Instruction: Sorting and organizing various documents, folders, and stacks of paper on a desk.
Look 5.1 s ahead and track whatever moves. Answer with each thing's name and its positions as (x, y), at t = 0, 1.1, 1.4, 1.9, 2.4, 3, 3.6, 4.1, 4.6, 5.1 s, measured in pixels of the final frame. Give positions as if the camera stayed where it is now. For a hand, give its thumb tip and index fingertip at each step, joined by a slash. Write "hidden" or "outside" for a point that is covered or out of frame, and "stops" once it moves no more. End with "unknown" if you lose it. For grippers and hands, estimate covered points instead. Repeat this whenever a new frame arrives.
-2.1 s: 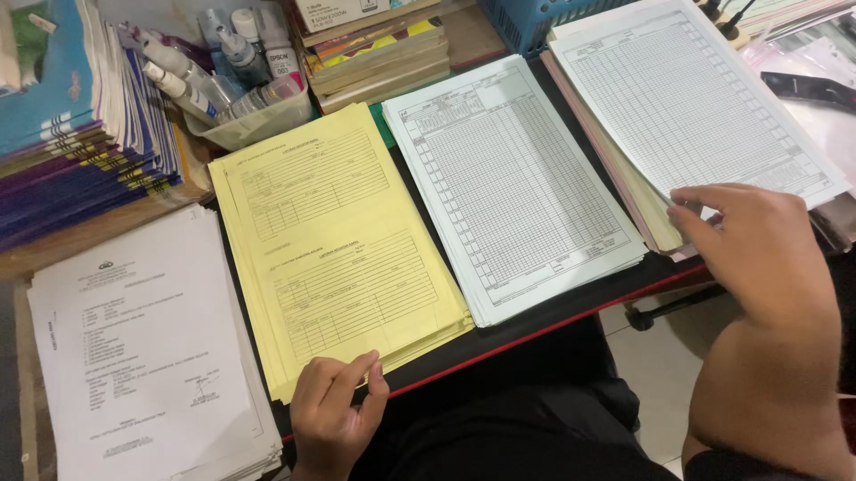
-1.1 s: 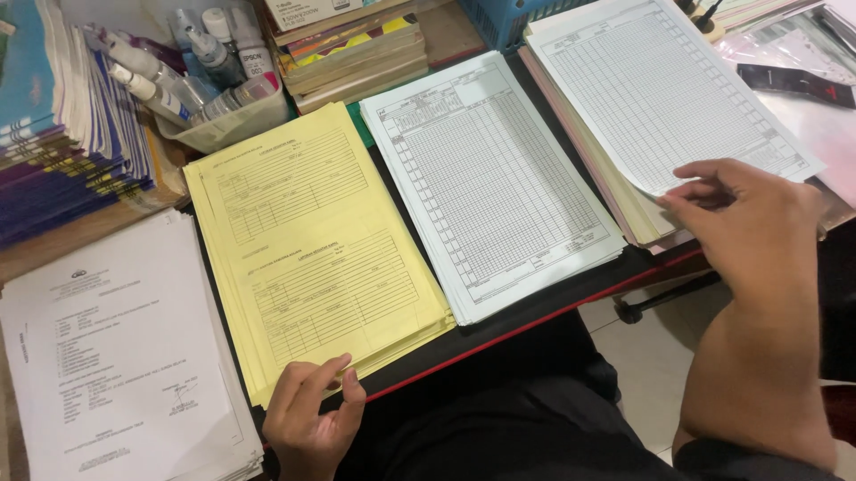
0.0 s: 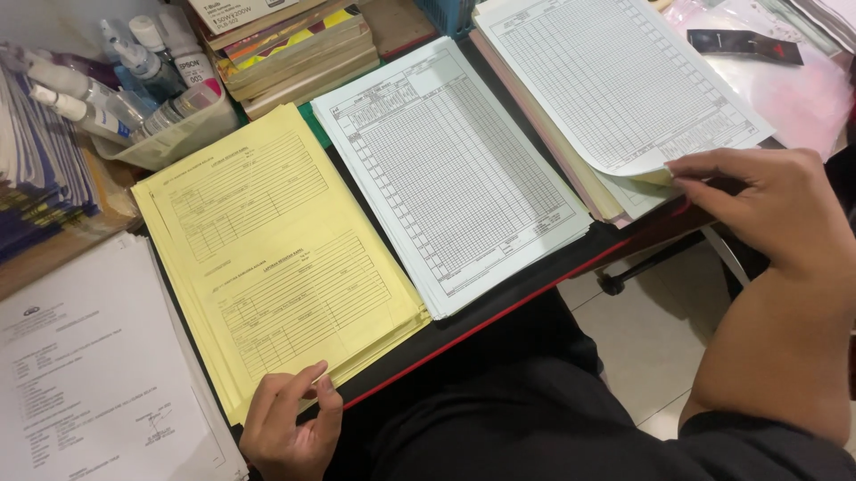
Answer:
pale blue grid form: (621, 69) (616, 70) (613, 77) (476, 212) (383, 248) (360, 254) (467, 186) (458, 161) stops
left hand: (318, 372)/(324, 366) (325, 369)/(328, 363) (321, 372)/(326, 367) (342, 351)/(305, 360) (329, 380)/(334, 380) (373, 374)/(373, 355) (351, 349)/(344, 342) stops
right hand: (680, 181)/(675, 168) (657, 201)/(641, 172) (680, 161)/(663, 140) (627, 282)/(609, 295) (548, 209)/(572, 128) (459, 297)/(439, 294) (545, 189)/(533, 173) (542, 179)/(527, 140) (548, 187)/(518, 157) (570, 161)/(587, 109)

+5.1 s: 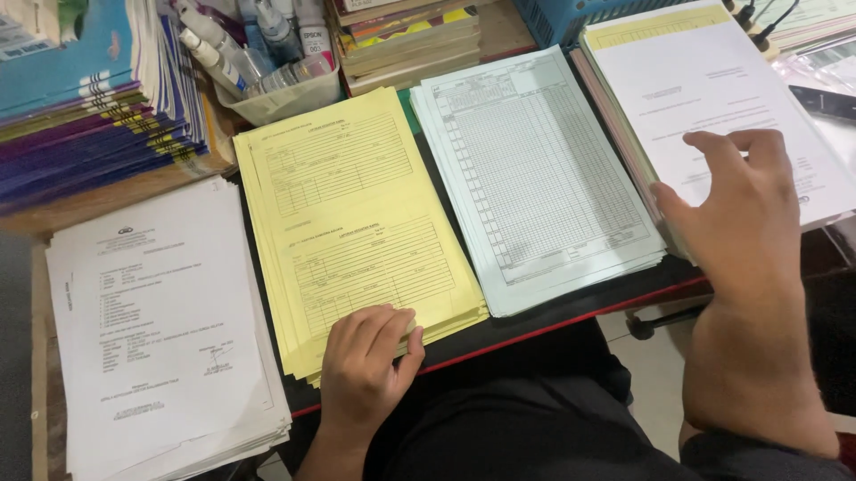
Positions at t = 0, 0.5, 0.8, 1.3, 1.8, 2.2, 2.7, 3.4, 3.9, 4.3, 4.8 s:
white printed letter: (709, 123) (723, 124) (731, 117) (711, 123) (712, 123) (714, 124) (715, 124) (715, 129) (716, 125) (712, 123) (423, 242)
yellow table form: (655, 23) (655, 23) (679, 137) (674, 173) (660, 34) (660, 34) (660, 34) (660, 34) (732, 205) (575, 197) (575, 197)
left hand: (415, 326)/(411, 317) (414, 326)/(410, 316) (412, 324)/(409, 317) (411, 324)/(408, 316) (414, 323)/(411, 315) (414, 323)/(411, 315) (416, 323)/(411, 314) (416, 323)/(411, 315) (418, 323)/(413, 315) (417, 325)/(412, 317) (387, 319)/(356, 348)
right hand: (662, 188)/(690, 141) (694, 181)/(687, 172) (719, 181)/(724, 155) (679, 193)/(698, 173) (661, 214)/(676, 175) (665, 209)/(667, 177) (669, 236)/(668, 179) (723, 260)/(704, 223) (713, 231)/(739, 247) (760, 200)/(755, 193) (525, 338)/(514, 353)

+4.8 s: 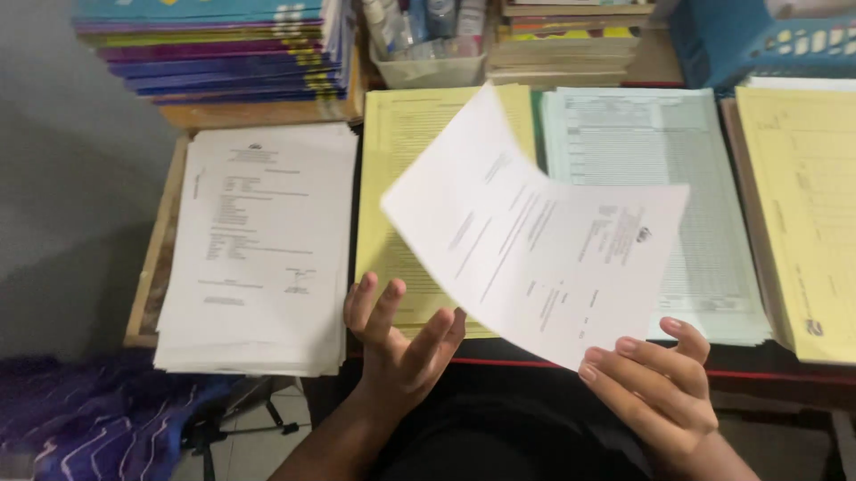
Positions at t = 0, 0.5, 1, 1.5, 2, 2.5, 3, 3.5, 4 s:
white printed letter: (528, 238) (466, 270) (328, 315) (62, 255) (221, 248) (249, 239) (253, 241) (258, 245) (261, 238)
left hand: (463, 299)/(444, 312) (373, 391)/(365, 359) (290, 419)/(298, 415) outside (265, 336)/(277, 332) (279, 344)/(294, 329) (322, 355)/(297, 327) (351, 187)/(323, 132) (355, 173)/(327, 122)
right hand: (598, 363)/(584, 373) (627, 271)/(618, 284) (536, 307)/(528, 294) (503, 340)/(490, 334) (499, 339)/(481, 333) (495, 337)/(482, 333) (487, 334)/(480, 334) (489, 334)/(478, 330) (515, 342)/(500, 337)

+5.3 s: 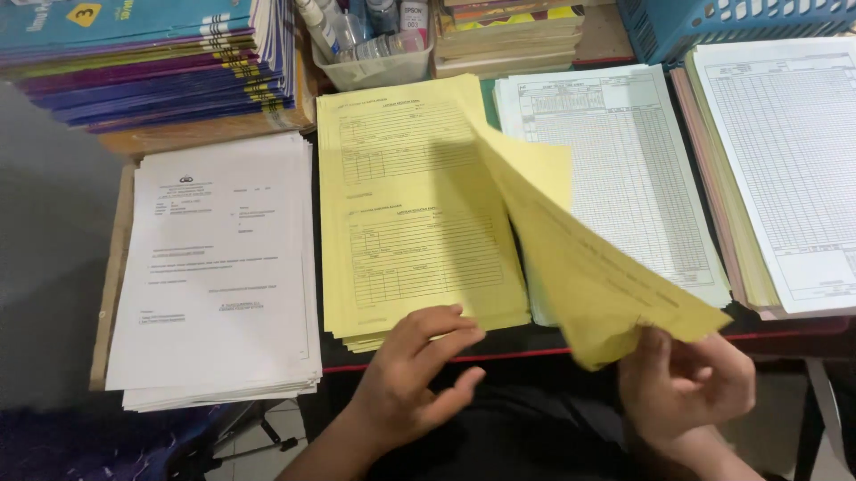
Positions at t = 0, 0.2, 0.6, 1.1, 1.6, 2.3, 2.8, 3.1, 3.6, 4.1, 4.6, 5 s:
yellow table form: (575, 247) (488, 237) (459, 208) (393, 205) (411, 258) (414, 209) (414, 199) stops
pale blue grid form: (796, 167) (796, 167) (796, 167) (796, 167) (796, 167) (796, 167) (796, 167) (796, 167) outside outside outside outside
yellow table form: hidden hidden hidden hidden hidden hidden hidden hidden (765, 217) (780, 244) hidden hidden
left hand: (479, 370)/(478, 335) (544, 399)/(506, 329) (478, 345)/(487, 336) (373, 323)/(401, 315) (351, 329)/(377, 330) (390, 348)/(414, 316) (438, 318)/(433, 304) (444, 321)/(433, 308) stops
right hand: (658, 337)/(694, 350) (598, 316)/(637, 294) (582, 293)/(618, 258) (558, 316)/(538, 289) (495, 330)/(480, 303) (478, 302)/(459, 284) (543, 318)/(532, 261) (776, 238)/(797, 227) (796, 244)/(783, 232) (771, 239)/(788, 241) (776, 237)/(782, 235) (739, 249)/(768, 244)

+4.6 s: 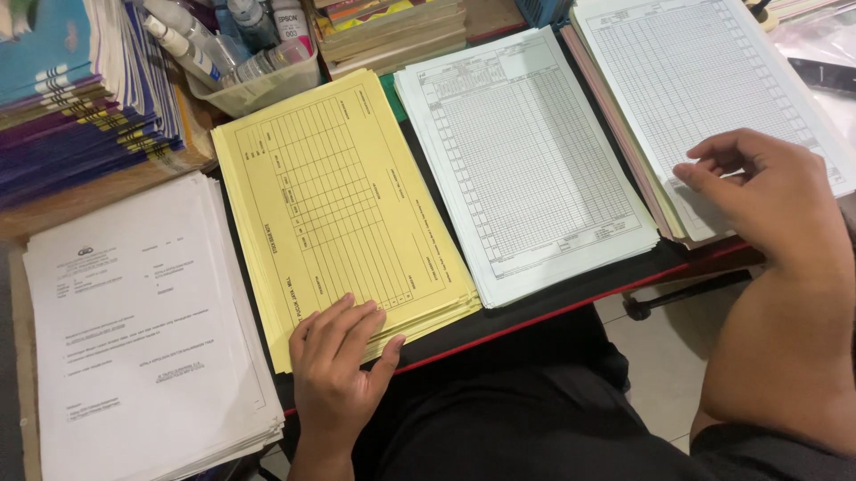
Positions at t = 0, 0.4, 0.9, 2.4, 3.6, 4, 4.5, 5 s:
pale blue grid form: (709, 100) (708, 101) (703, 104) (449, 247) (518, 211) (507, 169) (515, 163) (518, 164)
left hand: (399, 334)/(383, 317) (400, 333)/(383, 317) (399, 334)/(383, 319) (388, 363)/(287, 364) (499, 295)/(509, 304) (497, 293)/(502, 267) (400, 332)/(367, 309) (394, 331)/(368, 316)
right hand: (684, 171)/(689, 168) (656, 190)/(680, 179) (671, 180)/(673, 180) (592, 234)/(597, 238) (636, 259)/(572, 235) (589, 250)/(565, 248) (615, 249)/(576, 225) (610, 270)/(566, 228)

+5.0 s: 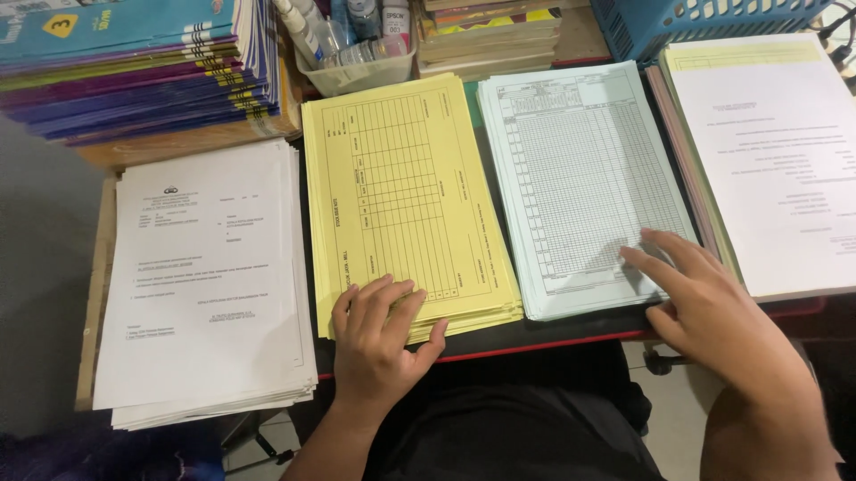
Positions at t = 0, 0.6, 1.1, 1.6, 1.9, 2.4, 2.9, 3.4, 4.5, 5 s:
white printed letter: (778, 171) (778, 171) (807, 159) (763, 149) (761, 156) (497, 243) (416, 249) (368, 227) (387, 321) (390, 325)
yellow table form: (742, 55) (742, 55) (755, 53) (684, 139) (688, 127) (349, 304) (341, 333) (369, 343) (386, 148) (397, 146)
left hand: (441, 318)/(421, 298) (435, 314)/(426, 302) (434, 312)/(426, 302) (434, 313)/(425, 303) (434, 315)/(423, 303) (265, 351)/(356, 263) (352, 333)/(331, 294) (396, 341)/(399, 308) (425, 313)/(455, 322) (375, 314)/(400, 319)
right hand: (663, 304)/(625, 254) (754, 206)/(751, 195) (750, 198)/(743, 187) (758, 213)/(758, 183) (747, 215)/(735, 202) (609, 311)/(574, 318) (534, 232)/(530, 254) (444, 334)/(418, 311) (497, 407)/(490, 406) (494, 409)/(491, 409)

